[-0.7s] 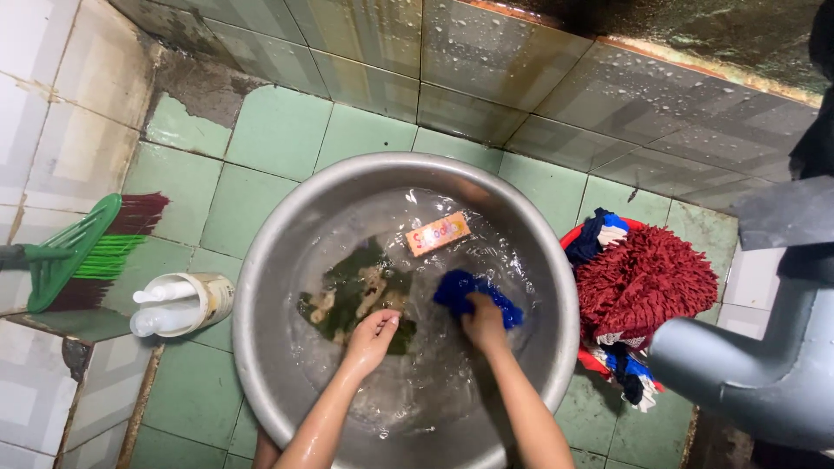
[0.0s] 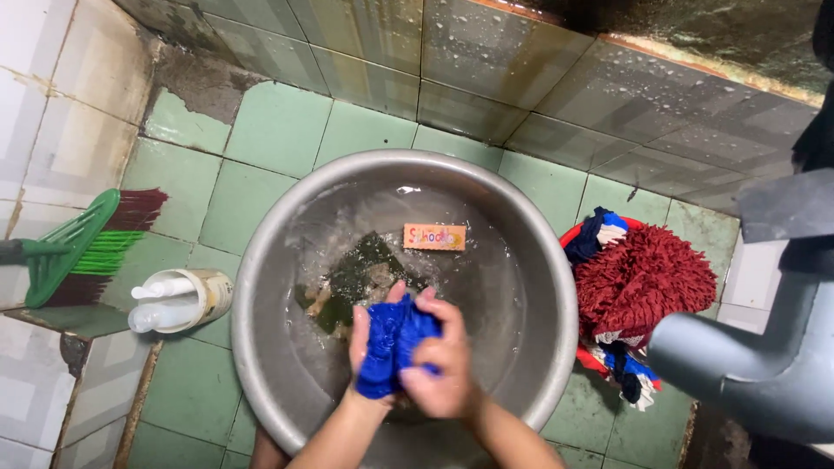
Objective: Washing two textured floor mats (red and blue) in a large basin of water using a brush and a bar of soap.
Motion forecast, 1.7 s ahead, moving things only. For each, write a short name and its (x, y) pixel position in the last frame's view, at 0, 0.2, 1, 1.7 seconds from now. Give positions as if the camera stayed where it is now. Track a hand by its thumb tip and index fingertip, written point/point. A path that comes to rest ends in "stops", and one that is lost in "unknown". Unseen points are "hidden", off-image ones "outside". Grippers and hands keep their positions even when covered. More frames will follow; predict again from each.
small blue cloth: (395, 344) (379, 344) (405, 346) (436, 332)
left hand: (354, 301)/(400, 277) (370, 312)/(395, 281) (394, 311)/(413, 337) (380, 353)/(383, 335)
right hand: (414, 391)/(417, 376) (369, 388)/(378, 360) (369, 406)/(378, 387) (522, 312)/(493, 302)

